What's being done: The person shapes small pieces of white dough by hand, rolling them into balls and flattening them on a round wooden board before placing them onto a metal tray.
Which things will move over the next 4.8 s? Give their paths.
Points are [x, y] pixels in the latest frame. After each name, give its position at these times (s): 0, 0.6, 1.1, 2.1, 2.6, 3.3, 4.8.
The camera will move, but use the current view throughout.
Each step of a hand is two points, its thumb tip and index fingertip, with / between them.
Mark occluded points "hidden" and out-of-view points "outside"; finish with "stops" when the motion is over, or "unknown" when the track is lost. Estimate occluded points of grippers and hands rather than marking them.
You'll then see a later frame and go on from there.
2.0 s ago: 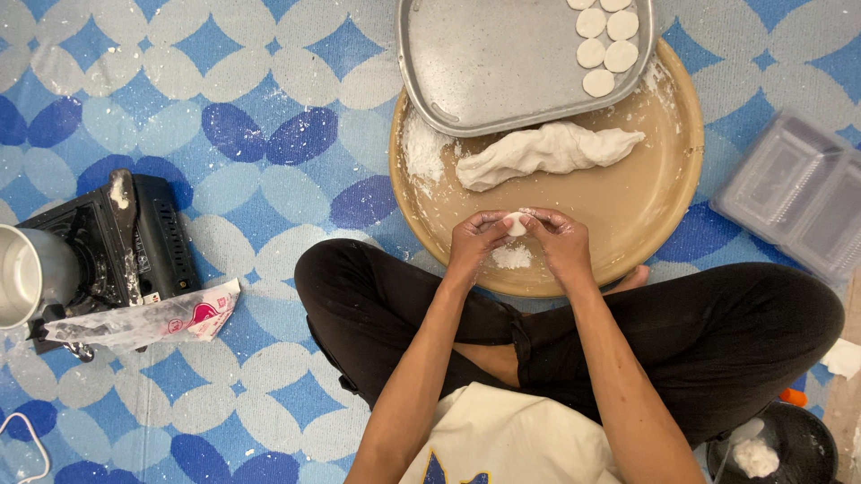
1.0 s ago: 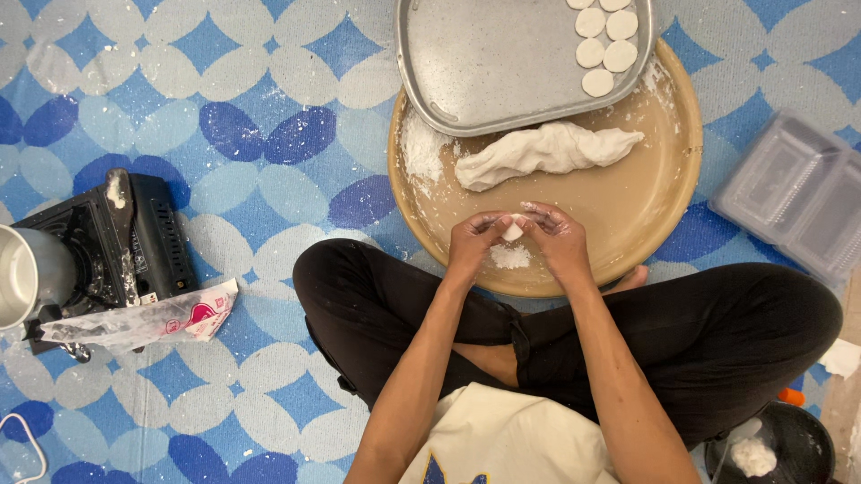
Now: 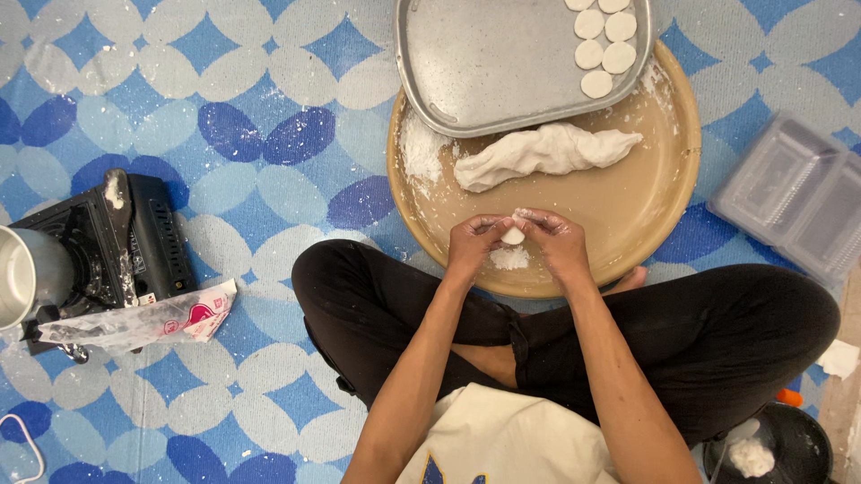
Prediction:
left hand: [510, 220]/[504, 217] [509, 222]/[501, 210] [513, 221]/[499, 203] [511, 225]/[503, 208] [511, 222]/[505, 214] [508, 219]/[503, 209] [511, 222]/[496, 200]

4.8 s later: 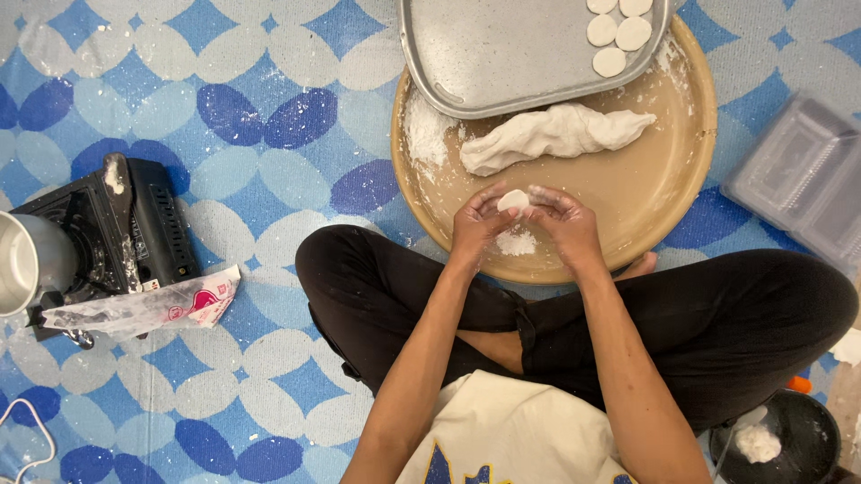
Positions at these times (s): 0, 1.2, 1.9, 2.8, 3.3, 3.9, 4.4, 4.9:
flat white dough disc: [513, 203] [532, 182] [575, 70] [568, 73] stops
small white dough ball: hidden hidden hidden hidden hidden hidden [636, 144] [674, 133]
left hand: [518, 207]/[503, 185] [518, 173]/[525, 163] [563, 69]/[562, 48] [628, 157]/[642, 104] [624, 155]/[632, 112] [613, 161]/[631, 120] [599, 163]/[624, 124] [636, 167]/[643, 103]
right hand: [523, 213]/[535, 188] [551, 186]/[557, 167] [592, 65]/[599, 48] [645, 118]/[640, 105] [636, 131]/[640, 125] [636, 150]/[644, 131] [626, 147]/[631, 135] [669, 130]/[710, 111]

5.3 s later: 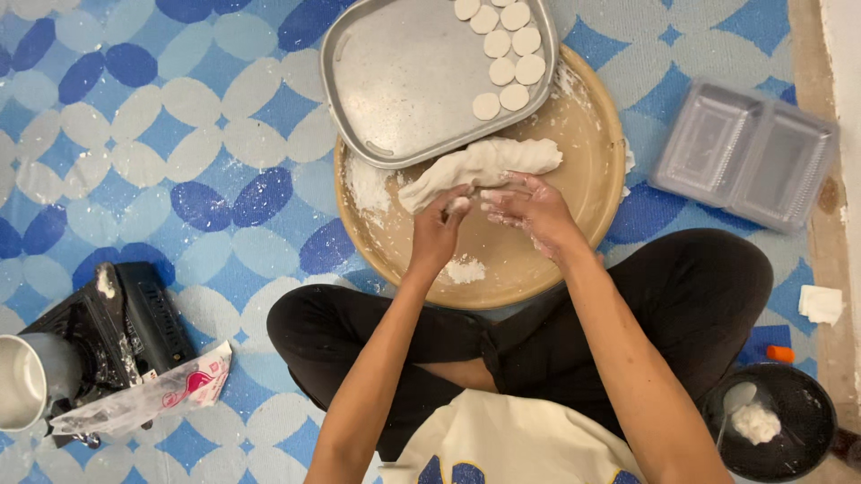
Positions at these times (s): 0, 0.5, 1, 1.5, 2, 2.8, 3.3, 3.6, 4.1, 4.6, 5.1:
small white dough ball: [460, 204] [435, 228] [426, 225] [424, 227] [426, 228] [444, 235] [456, 239] [452, 238] [448, 229] [454, 231] [448, 238]
left hand: [468, 202]/[469, 184] [448, 234]/[437, 210] [422, 219]/[429, 213] [420, 223]/[424, 213] [423, 226]/[426, 216] [459, 244]/[450, 222] [461, 247]/[463, 225] [454, 246]/[457, 221] [441, 228]/[437, 216] [445, 222]/[451, 218] [456, 228]/[461, 218]
right hand: [497, 201]/[504, 175] [514, 218]/[508, 201] [495, 229]/[490, 207] [479, 238]/[469, 225] [474, 234]/[464, 223] [466, 231]/[454, 228] [465, 231]/[455, 231] [462, 246]/[456, 243] [461, 230]/[456, 224] stops

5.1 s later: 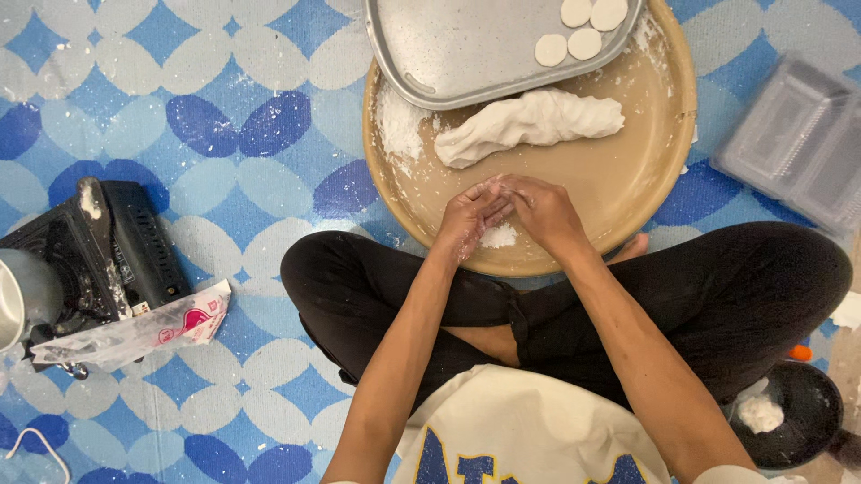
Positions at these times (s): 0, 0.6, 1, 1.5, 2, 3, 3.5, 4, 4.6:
small white dough ball: [486, 198] [478, 207] [480, 207] [488, 201] [503, 192] [532, 174] [535, 177] [483, 216] [531, 200]
left hand: [498, 188]/[502, 178] [474, 181]/[489, 185] [479, 186]/[489, 184] [487, 190]/[491, 173] [475, 182]/[496, 176] [479, 178]/[492, 182] [470, 151]/[482, 188] [435, 154]/[502, 141] [417, 173]/[461, 156]
right hand: [509, 195]/[498, 186] [612, 119]/[620, 111] [662, 103]/[672, 103] [508, 226]/[494, 175] [502, 206]/[485, 194] [523, 184]/[531, 163] [534, 187]/[531, 168] [485, 217]/[477, 203] [518, 205]/[527, 187]

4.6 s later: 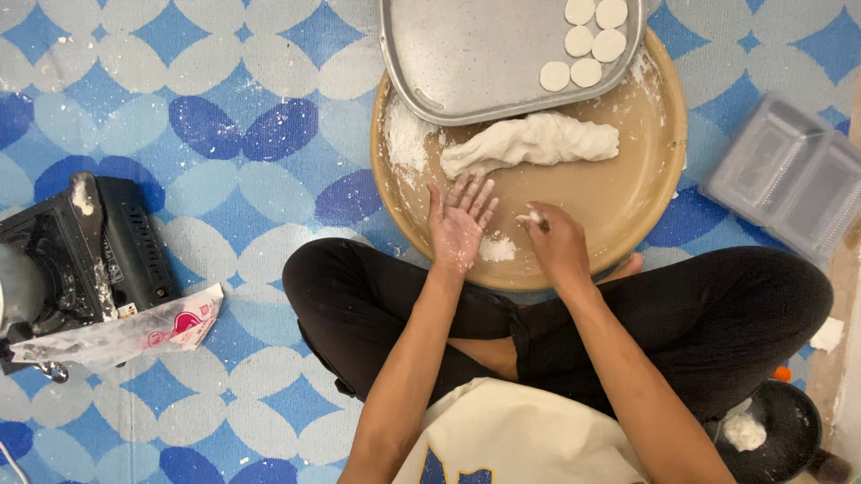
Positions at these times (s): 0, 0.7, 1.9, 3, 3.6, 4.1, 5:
small white dough ball: [533, 216] [512, 216] hidden [498, 198] [497, 213] [511, 210] [537, 204]
left hand: [424, 184]/[467, 171] [412, 190]/[445, 181] [407, 192]/[440, 181] [409, 190]/[440, 180] [398, 199]/[426, 190] stops
right hand: [520, 221]/[529, 204] [482, 252]/[483, 216] [470, 248]/[490, 212] [498, 238]/[505, 205] [506, 248]/[507, 210] [502, 230]/[534, 198] [500, 237]/[533, 208]

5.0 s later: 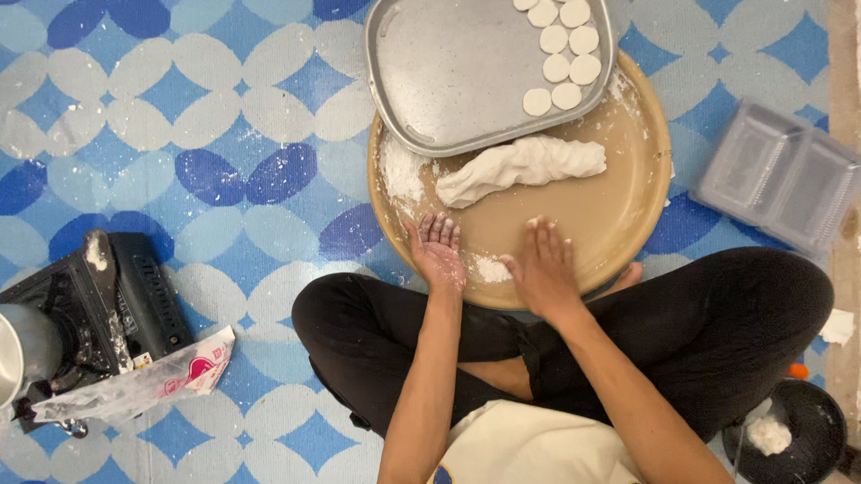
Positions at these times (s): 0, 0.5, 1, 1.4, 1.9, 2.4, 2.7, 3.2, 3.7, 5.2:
small white dough ball: [533, 223] hidden hidden hidden [485, 211] [495, 232] [501, 245] [510, 265] [504, 257] [510, 250]
left hand: [403, 224]/[430, 217] [406, 225]/[431, 218] [407, 224]/[433, 217] [407, 223]/[433, 215] [407, 224]/[432, 218] [403, 227]/[427, 219] [403, 227]/[428, 219] [410, 225]/[432, 221] [506, 257]/[503, 241] [518, 263]/[507, 236]
right hand: [500, 259]/[530, 228] [500, 249]/[525, 216] [480, 246]/[496, 211] [498, 230]/[512, 198] [482, 256]/[482, 219] [498, 280]/[512, 245] [487, 285]/[500, 253] [512, 271]/[507, 253] [508, 272]/[505, 248] [514, 248]/[509, 243]

